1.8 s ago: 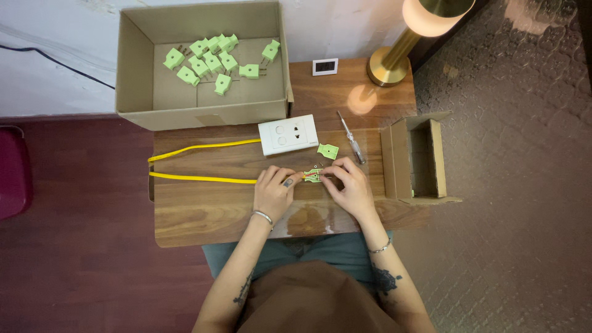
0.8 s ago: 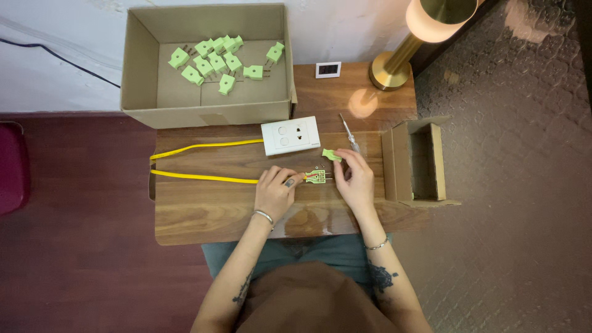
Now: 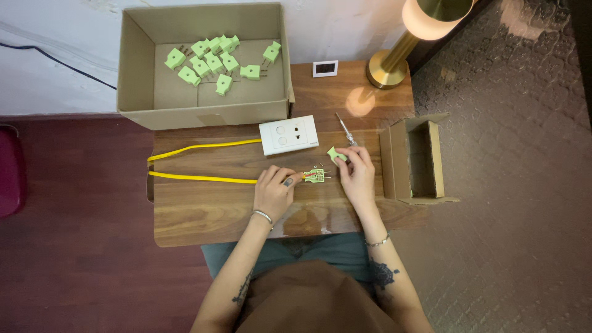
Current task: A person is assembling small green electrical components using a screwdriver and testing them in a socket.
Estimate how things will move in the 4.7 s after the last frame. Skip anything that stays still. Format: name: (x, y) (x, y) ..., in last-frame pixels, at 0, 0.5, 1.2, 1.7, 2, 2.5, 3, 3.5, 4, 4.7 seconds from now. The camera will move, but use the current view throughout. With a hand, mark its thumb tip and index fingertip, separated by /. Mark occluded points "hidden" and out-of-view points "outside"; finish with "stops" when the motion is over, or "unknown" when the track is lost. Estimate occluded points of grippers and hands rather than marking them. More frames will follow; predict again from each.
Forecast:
green plug cover: (336, 155) (337, 156) (317, 175) stops
left hand: (297, 179)/(303, 178) (297, 179)/(303, 177) (298, 180)/(302, 178) (296, 180)/(304, 178) (300, 180)/(303, 178) (314, 186)/(312, 173) (312, 182)/(313, 179) (313, 184)/(311, 184) (311, 173)/(314, 172) (314, 169)/(313, 168)
right hand: (337, 160)/(337, 151) (335, 164)/(343, 151) (319, 184)/(318, 169) (316, 184)/(316, 169) (317, 184)/(316, 170) (318, 187)/(316, 176) (322, 182)/(322, 176) (320, 184)/(321, 178) (320, 185)/(321, 174) (319, 185)/(319, 173)

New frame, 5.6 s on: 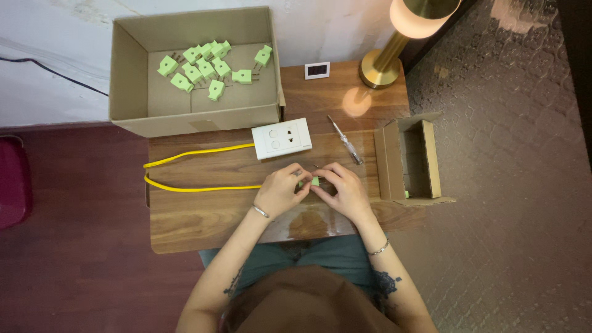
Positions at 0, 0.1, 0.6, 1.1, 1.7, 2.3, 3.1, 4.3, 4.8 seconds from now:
green plug on yellow cable: (313, 181) (313, 181) (312, 181) (312, 182) (313, 185) (308, 170) (309, 159) (315, 165) (315, 165)
left hand: (308, 187)/(307, 181) (308, 187)/(308, 181) (306, 190)/(307, 182) (304, 191)/(307, 185) (303, 190)/(305, 188) (304, 180)/(307, 169) (309, 169)/(305, 159) (314, 175)/(314, 164) (315, 174)/(315, 165)
right hand: (312, 188)/(313, 176) (313, 187)/(313, 176) (312, 187)/(313, 175) (311, 188)/(312, 176) (311, 193)/(315, 179) (330, 174)/(324, 161) (318, 170)/(318, 166) (318, 169)/(321, 170) (321, 166)/(325, 164)

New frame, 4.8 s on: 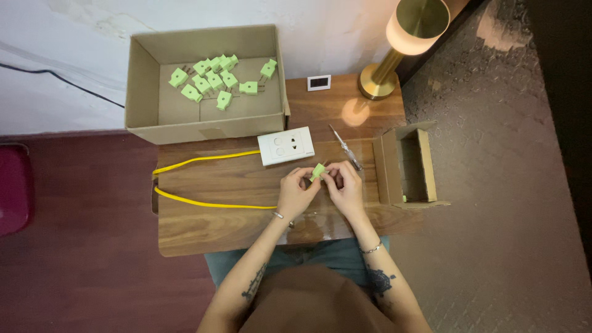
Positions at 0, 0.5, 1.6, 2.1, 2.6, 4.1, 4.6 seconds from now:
clear-handled screwdriver: (345, 148) (345, 148) (342, 147) (353, 171) (334, 180) stops
right hand: (322, 172)/(326, 170) (336, 168)/(334, 165) (346, 165)/(350, 157) (355, 181)/(359, 174) (341, 193)/(338, 187) (341, 189)/(339, 184) (340, 190)/(341, 189)

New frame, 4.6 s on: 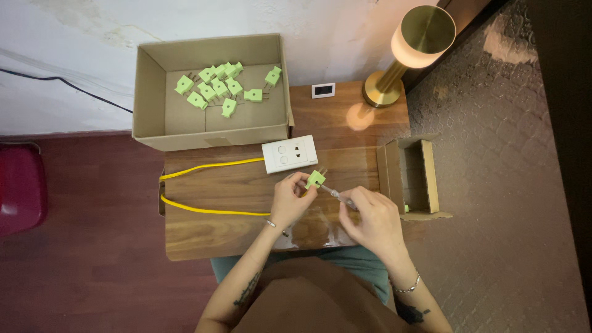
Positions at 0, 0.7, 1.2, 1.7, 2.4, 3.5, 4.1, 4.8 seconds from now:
right hand: (342, 204)/(343, 204) (343, 199)/(348, 189) (342, 198)/(345, 191) (339, 199)/(339, 190) (343, 198)/(341, 185) (338, 201)/(343, 189) (339, 200)/(338, 193) (336, 201)/(338, 192)

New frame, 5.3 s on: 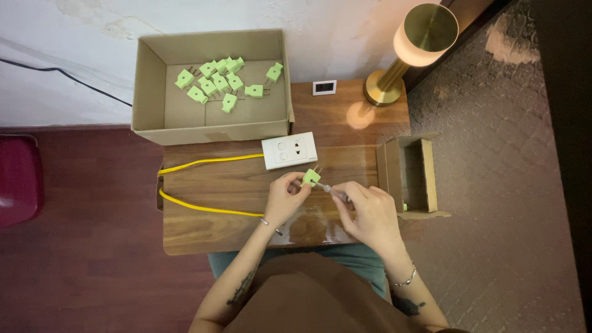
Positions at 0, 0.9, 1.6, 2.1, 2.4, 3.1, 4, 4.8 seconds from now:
green plug on yellow cable: (311, 178) (309, 170) (308, 173) (310, 170) (311, 171) (309, 174) (302, 168) (303, 170)
clear-handled screwdriver: (332, 191) (336, 188) (330, 188) (335, 188) (331, 188) (329, 187) (348, 161) (347, 155)
left hand: (308, 186)/(308, 179) (307, 179)/(307, 170) (304, 183)/(305, 174) (307, 178)/(307, 169) (307, 180)/(308, 171) (306, 182)/(307, 174) (302, 176)/(300, 169) (304, 177)/(301, 170)
right hand: (335, 200)/(334, 194) (341, 199)/(341, 191) (333, 194)/(338, 194) (335, 197)/(338, 187) (334, 198)/(335, 192) (327, 192)/(333, 192) (347, 171)/(356, 171) (342, 165)/(352, 162)

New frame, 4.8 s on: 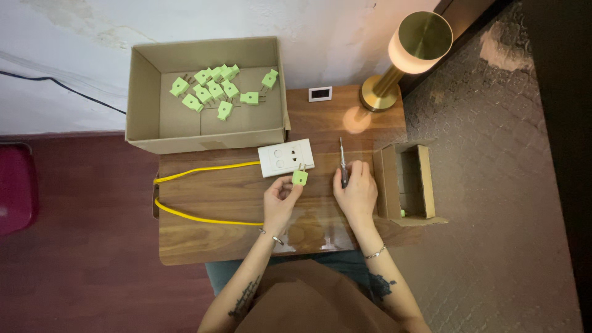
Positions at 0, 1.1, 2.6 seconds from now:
green plug on yellow cable: (300, 178) (301, 153) (295, 154)
left hand: (301, 185)/(297, 178) (294, 188)/(292, 186) (287, 168)/(277, 155)
right hand: (339, 173)/(349, 170) (294, 159)/(293, 152) (286, 162)/(288, 149)

